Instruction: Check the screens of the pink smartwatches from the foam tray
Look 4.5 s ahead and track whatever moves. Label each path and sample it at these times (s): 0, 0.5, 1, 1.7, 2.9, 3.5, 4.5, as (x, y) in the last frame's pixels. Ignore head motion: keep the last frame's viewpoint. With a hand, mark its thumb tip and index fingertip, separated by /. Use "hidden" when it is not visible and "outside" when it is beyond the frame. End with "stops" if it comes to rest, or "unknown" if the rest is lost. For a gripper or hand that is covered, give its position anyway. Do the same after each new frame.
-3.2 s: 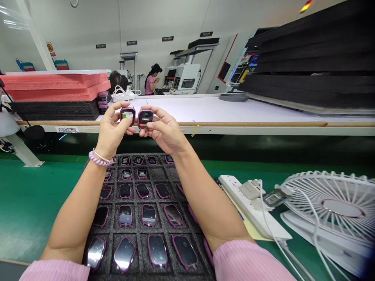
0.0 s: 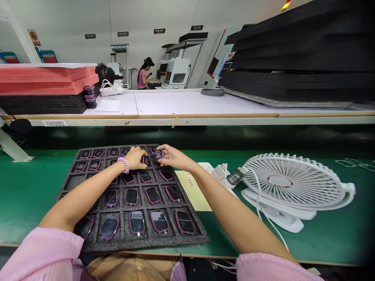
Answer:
pink smartwatch: (93, 179) (93, 179) (94, 179) (108, 155) (107, 161) stops
pink smartwatch: (114, 180) (114, 180) (111, 177) (125, 157) (120, 162) stops
left hand: (146, 165)/(147, 156) (91, 170)/(86, 169) (97, 182)/(92, 180) (118, 156)/(116, 153) (114, 163)/(113, 155) stops
right hand: (157, 160)/(155, 150) (144, 166)/(139, 157) (108, 182)/(112, 177) (123, 155)/(124, 153) (121, 163)/(117, 157) stops

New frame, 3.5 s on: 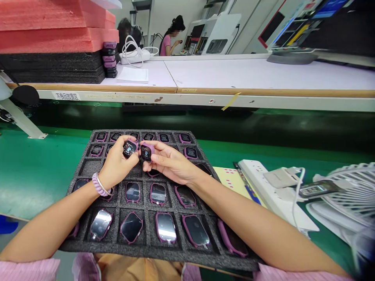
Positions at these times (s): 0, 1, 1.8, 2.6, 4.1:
pink smartwatch: (129, 148) (130, 148) (130, 149) (136, 149) (137, 151)
left hand: (137, 152)/(134, 140) (138, 153)/(136, 142) (139, 152)/(136, 142) (136, 145)/(136, 137) (144, 153)/(139, 145)
right hand: (150, 157)/(142, 144) (152, 157)/(143, 144) (153, 158)/(145, 143) (153, 149)/(147, 140) (152, 158)/(147, 144)

